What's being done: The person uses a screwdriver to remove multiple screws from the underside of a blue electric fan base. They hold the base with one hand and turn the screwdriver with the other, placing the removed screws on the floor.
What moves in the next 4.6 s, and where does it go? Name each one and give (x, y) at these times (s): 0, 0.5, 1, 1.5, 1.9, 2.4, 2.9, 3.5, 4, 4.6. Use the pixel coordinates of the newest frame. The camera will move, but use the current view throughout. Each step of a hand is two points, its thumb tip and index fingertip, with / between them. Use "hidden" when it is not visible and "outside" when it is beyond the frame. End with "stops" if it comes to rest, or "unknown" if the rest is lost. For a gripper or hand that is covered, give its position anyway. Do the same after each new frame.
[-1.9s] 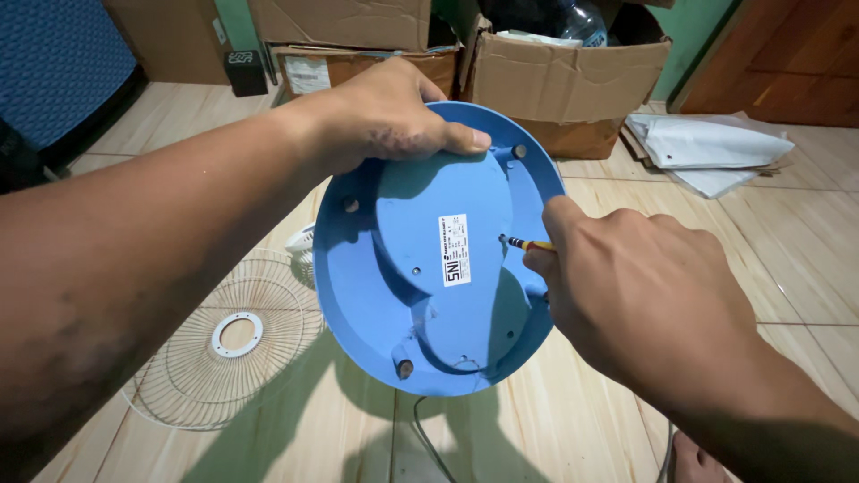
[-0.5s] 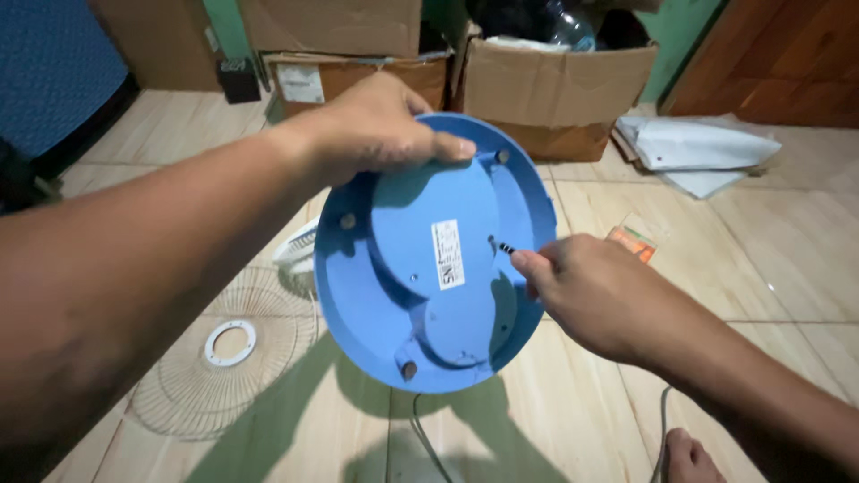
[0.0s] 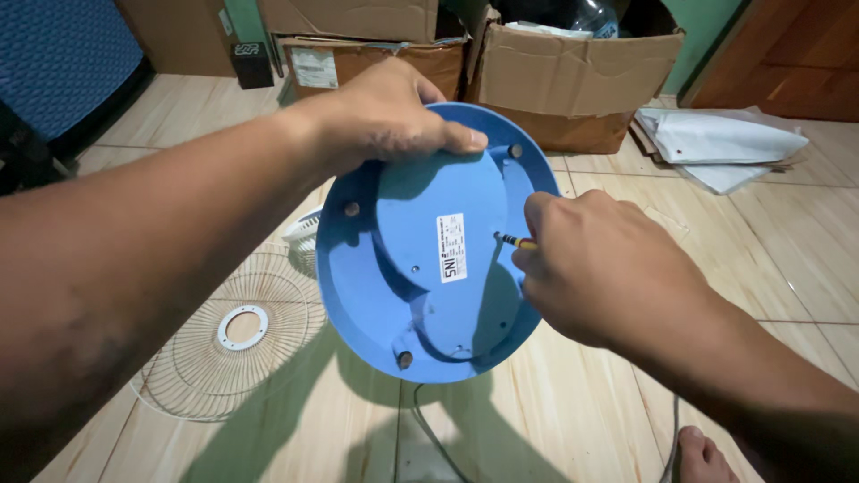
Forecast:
electric fan with blue round base: (438, 243) (448, 235) (430, 237) (416, 247) (426, 229) (399, 227) (362, 227) (358, 220) (394, 207) (418, 208)
yellow and red screwdriver: (529, 244) (535, 238) (579, 253) (573, 252) (586, 267) (569, 293) (552, 333) (546, 344) stops
small metal screw: hidden hidden hidden hidden hidden hidden (568, 277) (568, 277) (556, 281) (537, 292)
left hand: (478, 146)/(450, 133) (481, 139)/(452, 126) (451, 138)/(422, 122) (396, 131)/(364, 100) (387, 319)/(374, 308) (453, 318)/(418, 292) (442, 340)/(398, 309) (459, 334)/(409, 317) (470, 337)/(419, 314) (468, 316)/(435, 281)
right hand: (522, 258)/(553, 257) (513, 239)/(538, 242) (522, 252)/(552, 226) (520, 256)/(518, 247) (533, 259)/(531, 247) (565, 282)/(541, 273) (533, 337)/(541, 333) (581, 277)/(580, 255) (559, 282)/(561, 279) (600, 253)/(598, 252)

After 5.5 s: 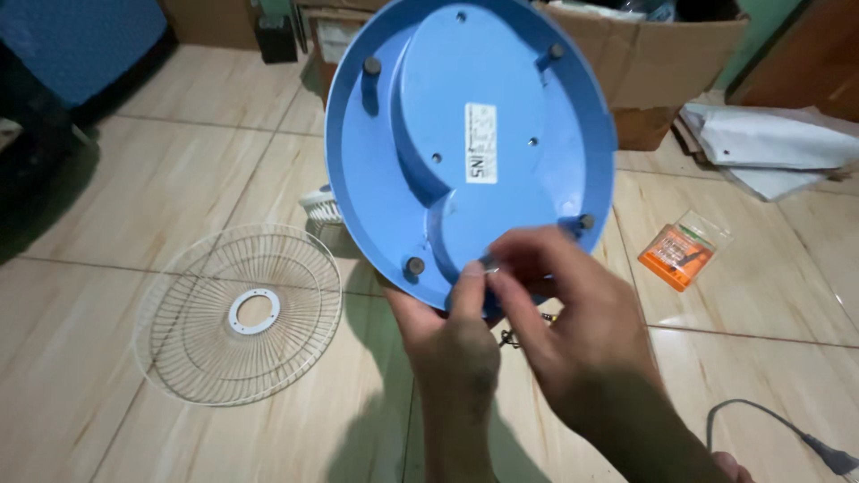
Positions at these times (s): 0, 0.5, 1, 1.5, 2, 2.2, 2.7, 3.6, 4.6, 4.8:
left hand: (469, 268)/(399, 232) (472, 274)/(415, 230) (455, 274)/(426, 234) (453, 277)/(426, 233) (454, 285)/(415, 240) (459, 285)/(423, 241) (467, 278)/(421, 234) (467, 281)/(428, 238) (458, 283)/(412, 235) (457, 282)/(413, 235)
right hand: (501, 281)/(502, 264) (520, 278)/(529, 260) (490, 297)/(501, 279) (497, 278)/(499, 271) (497, 285)/(499, 275) (496, 282)/(500, 272) (496, 287)/(503, 272) (495, 285)/(501, 273) (497, 284)/(501, 279) (494, 274)/(499, 265)

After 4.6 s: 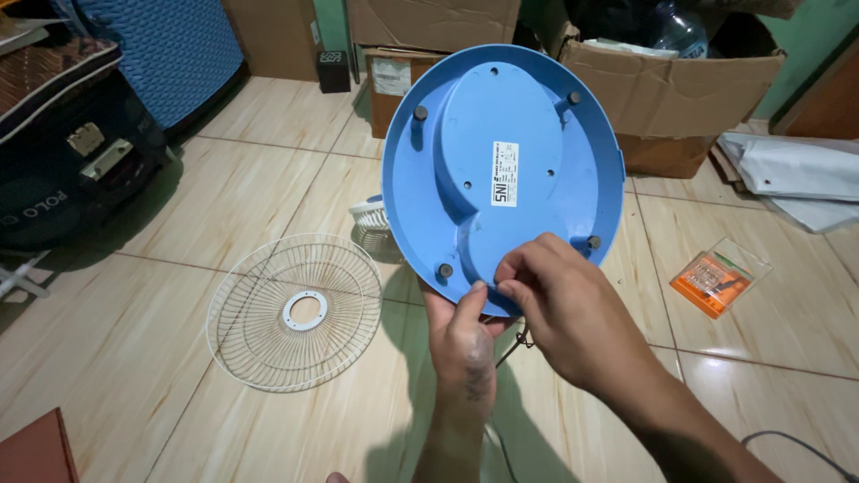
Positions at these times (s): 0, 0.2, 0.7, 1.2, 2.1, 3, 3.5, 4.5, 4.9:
electric fan with blue round base: (503, 181) (503, 182) (494, 175) (477, 187) (492, 182) (485, 187) (486, 189) (492, 185) (492, 186)
yellow and red screwdriver: (634, 345) (634, 345) (634, 345) (634, 345) (710, 243) (556, 310) (569, 311) (557, 309) (554, 314)
left hand: (478, 286)/(440, 245) (477, 286)/(441, 246) (492, 279)/(452, 245) (486, 283)/(448, 246) (491, 283)/(448, 247) (481, 280)/(452, 249) (482, 284)/(453, 254) (453, 281)/(441, 247) (485, 280)/(457, 247)
right hand: (507, 285)/(511, 281) (506, 277)/(511, 271) (510, 291)/(508, 270) (657, 307)/(652, 287) (706, 276)/(702, 265) (563, 321)/(564, 304) (572, 321)/(575, 306) (565, 322)/(572, 306) (558, 330)/(568, 314)

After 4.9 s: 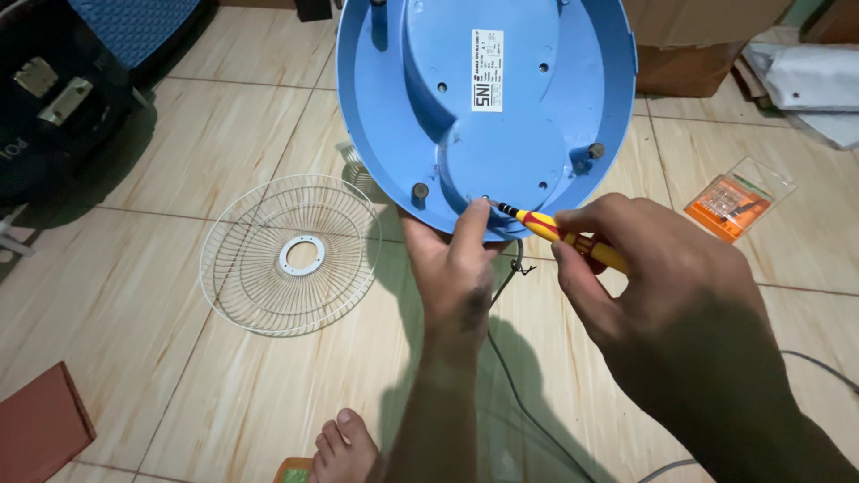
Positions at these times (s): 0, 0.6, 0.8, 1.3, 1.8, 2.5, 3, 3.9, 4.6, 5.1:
yellow and red screwdriver: (557, 232) (548, 220) (547, 217) (548, 216) (555, 216) (554, 223) (537, 218) (548, 214) (534, 212) (536, 213)
left hand: (477, 203)/(445, 166) (483, 197)/(430, 154) (480, 197)/(433, 155) stops
right hand: (561, 254)/(574, 236) (538, 233)/(571, 216) (553, 237)/(592, 238) (553, 229)/(592, 230) (564, 235)/(606, 218) (573, 250)/(596, 226) (564, 242)/(603, 230) (554, 249)/(590, 210) (547, 225)/(592, 244) (551, 242)/(591, 232)

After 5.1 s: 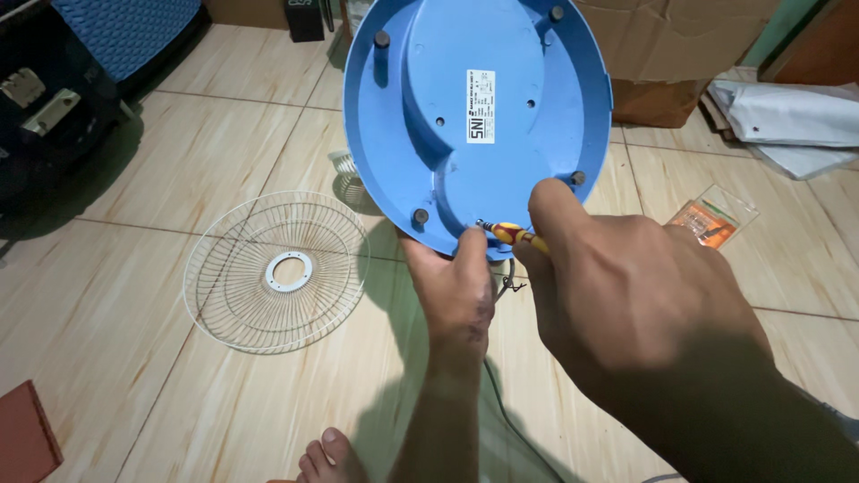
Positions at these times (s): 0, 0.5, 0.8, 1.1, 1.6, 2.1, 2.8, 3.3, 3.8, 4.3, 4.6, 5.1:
electric fan with blue round base: (478, 118) (465, 116) (476, 117) (474, 117) (471, 114) (476, 115) (471, 112) (460, 113) (465, 111) (470, 110) (474, 111) (486, 119)
yellow and red screwdriver: (519, 236) (524, 238) (517, 232) (517, 233) (517, 237) (505, 242) (510, 241) (537, 234) (548, 252) (532, 244) (519, 234) (509, 242)
left hand: (472, 228)/(424, 185) (465, 224)/(427, 183) (471, 226)/(423, 184) (470, 227)/(422, 185) (470, 230)/(424, 188) (471, 232)/(428, 194) (455, 220)/(423, 189) (467, 219)/(418, 181) (468, 223)/(432, 184) (474, 224)/(424, 184) (477, 225)/(421, 185) (465, 211)/(423, 193)
right hand: (533, 262)/(568, 253) (534, 260)/(578, 268) (524, 257)/(557, 233) (524, 247)/(564, 251) (533, 263)/(563, 250) (517, 257)/(559, 272) (514, 262)/(548, 261) (551, 249)/(571, 249) (558, 269)/(569, 268) (541, 266)/(553, 249) (532, 261)/(545, 245) (533, 271)/(561, 277)

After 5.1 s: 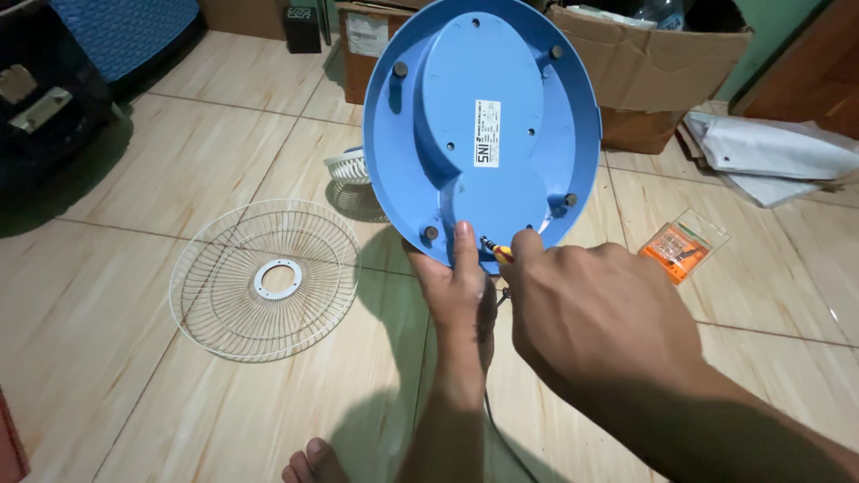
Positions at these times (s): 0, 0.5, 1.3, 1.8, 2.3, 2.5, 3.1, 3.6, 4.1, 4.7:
electric fan with blue round base: (482, 138) (473, 132) (467, 136) (460, 132) (470, 138) (463, 137) (468, 138) (458, 134) stops
right hand: (527, 281)/(552, 287) (529, 270)/(541, 259) (522, 279)/(531, 264) (514, 271)/(526, 259) (503, 260)/(530, 263) (521, 268)/(526, 248) (502, 258)/(527, 261) (523, 267)/(523, 245) (503, 259)/(516, 248) (512, 272)/(527, 271)

